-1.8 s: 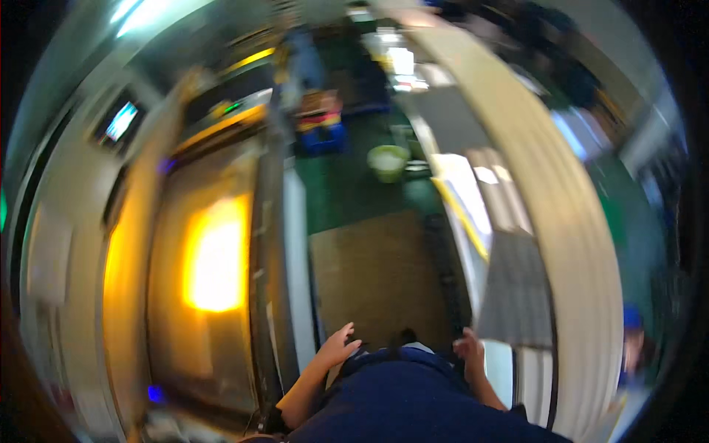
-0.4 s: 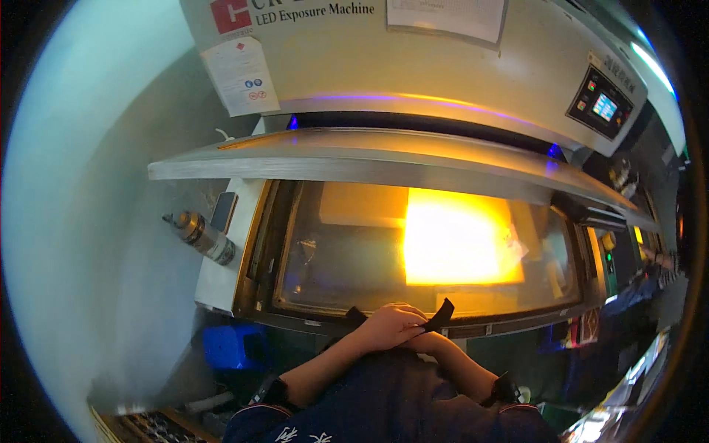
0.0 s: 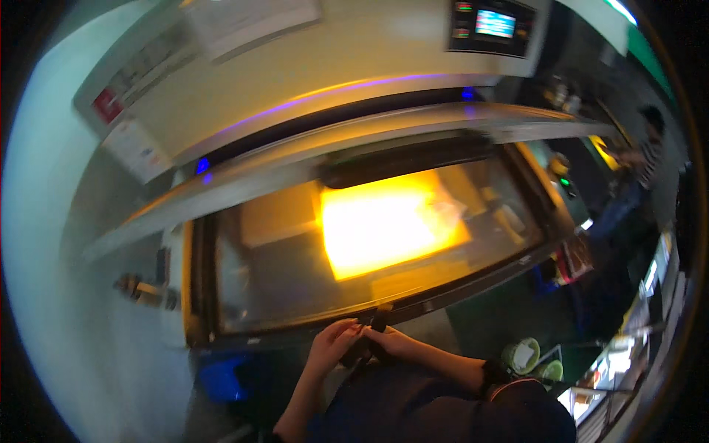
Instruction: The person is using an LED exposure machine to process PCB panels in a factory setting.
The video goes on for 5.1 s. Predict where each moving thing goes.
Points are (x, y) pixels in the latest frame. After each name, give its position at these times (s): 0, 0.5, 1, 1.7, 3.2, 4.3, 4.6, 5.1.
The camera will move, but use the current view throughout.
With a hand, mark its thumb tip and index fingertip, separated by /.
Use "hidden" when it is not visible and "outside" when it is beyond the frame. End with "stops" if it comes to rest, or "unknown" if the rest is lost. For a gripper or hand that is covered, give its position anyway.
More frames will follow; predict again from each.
left hand: (354, 334)/(356, 327) (326, 353)/(335, 362) (373, 377)/(370, 374) (345, 382)/(342, 372) (301, 379)/(302, 373) (471, 308)/(476, 325) (515, 309)/(511, 316) (421, 314)/(425, 324)
right hand: (364, 337)/(357, 344) (380, 376)/(372, 369) (376, 372)/(361, 367) (373, 388)/(358, 382) (318, 377)/(323, 373) (507, 339)/(507, 328) (486, 356)/(480, 355) (444, 322)/(434, 317)

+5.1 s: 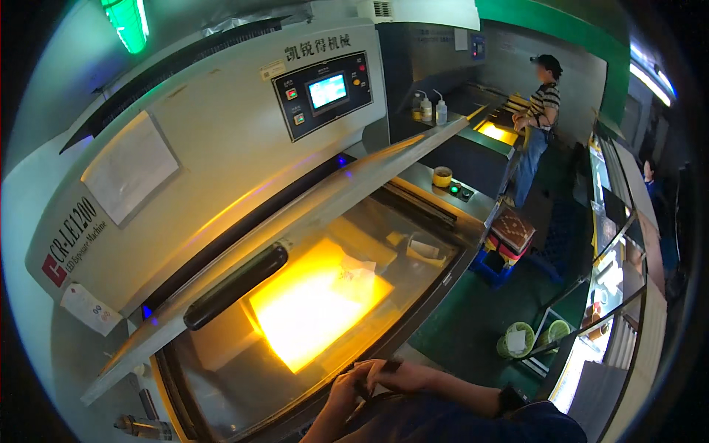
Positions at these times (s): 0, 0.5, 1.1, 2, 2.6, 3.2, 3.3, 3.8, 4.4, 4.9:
exposure frame lid with black handle: (271, 229) (271, 229) (271, 229) (298, 239) (311, 298) (312, 302) (306, 308) (296, 307) stops
left hand: (363, 372)/(372, 377) (316, 379)/(329, 383) (285, 382)/(296, 380) (260, 306)/(245, 315) (374, 401)/(367, 403) (373, 398)/(366, 399) (369, 403)/(363, 404) (403, 374)/(406, 372) (423, 391)/(419, 388) (420, 437)/(415, 429)
right hand: (376, 371)/(366, 371) (328, 401)/(318, 384) (319, 399)/(314, 396) (455, 257)/(448, 254) (458, 202)/(465, 190) (455, 203)/(463, 189) (451, 200)/(459, 186) (467, 206)/(471, 193) (450, 213)/(457, 205) (406, 239)/(401, 219)

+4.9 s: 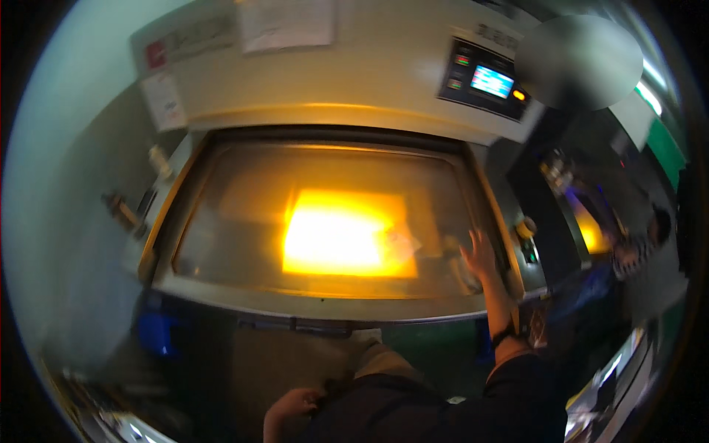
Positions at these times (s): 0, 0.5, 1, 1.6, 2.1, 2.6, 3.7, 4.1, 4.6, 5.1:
exposure frame lid with black handle: hidden hidden hidden hidden (321, 153) (280, 186) (239, 151) (259, 119) (252, 113) (247, 110)
green PCB panel: hidden hidden hidden hidden (277, 150) (277, 150) (263, 225) (254, 219) (244, 250) (152, 391)
left hand: (318, 407)/(323, 397) (321, 351)/(317, 335) (347, 290)/(344, 284) (332, 319)/(335, 310) (273, 343)/(274, 333) (205, 359)/(197, 352) (244, 246)/(219, 233) (230, 268)/(209, 260) (241, 306)/(233, 306) (217, 425)/(206, 422)
right hand: (461, 249)/(472, 230) (480, 142)/(483, 133) (474, 105)/(476, 98) (454, 120)/(457, 104) (351, 215)/(350, 192) (334, 276)/(346, 259) (328, 176)/(327, 156) (307, 106)/(306, 81) unknown

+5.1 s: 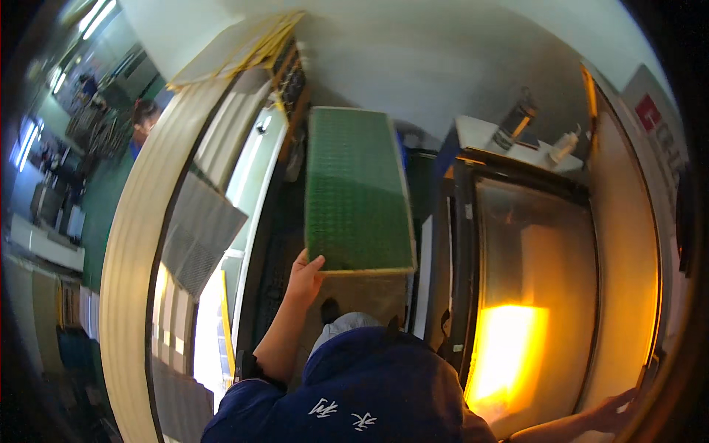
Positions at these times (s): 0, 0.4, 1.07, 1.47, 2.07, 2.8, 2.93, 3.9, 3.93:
green PCB panel: (357, 190) (228, 215) (213, 228) stops
left hand: (322, 259)/(323, 244) (240, 275)/(240, 271) (217, 289)/(229, 282) (344, 341)/(344, 340) (360, 349)/(359, 352) (377, 362)/(378, 362) (380, 358)/(380, 359) (350, 322)/(331, 294) (353, 321)/(336, 294)

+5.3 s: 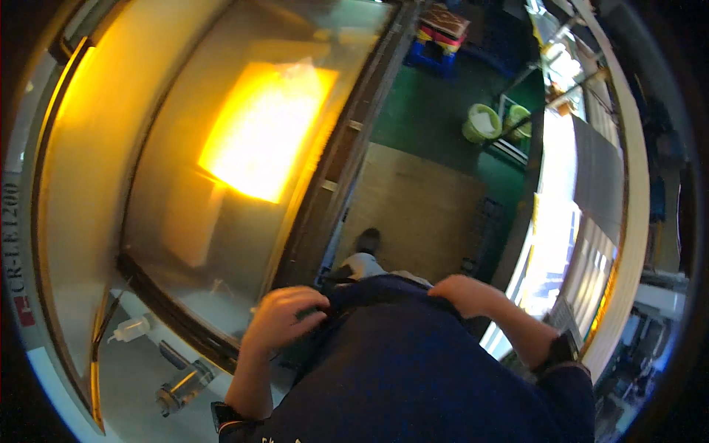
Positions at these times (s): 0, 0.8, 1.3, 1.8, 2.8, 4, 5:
right hand: (439, 308)/(431, 303) (423, 334)/(408, 331) (411, 334)/(409, 328) (390, 307)/(386, 302) (384, 239)/(372, 238) (291, 317)/(290, 312) (395, 267)/(361, 245)

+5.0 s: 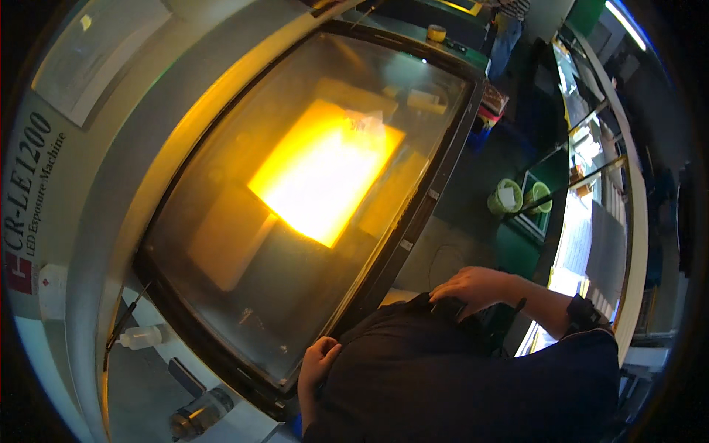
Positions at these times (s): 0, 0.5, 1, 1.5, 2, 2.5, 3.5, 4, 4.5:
left hand: (339, 346)/(336, 346) (328, 349)/(328, 346) (318, 349)/(320, 345) stops

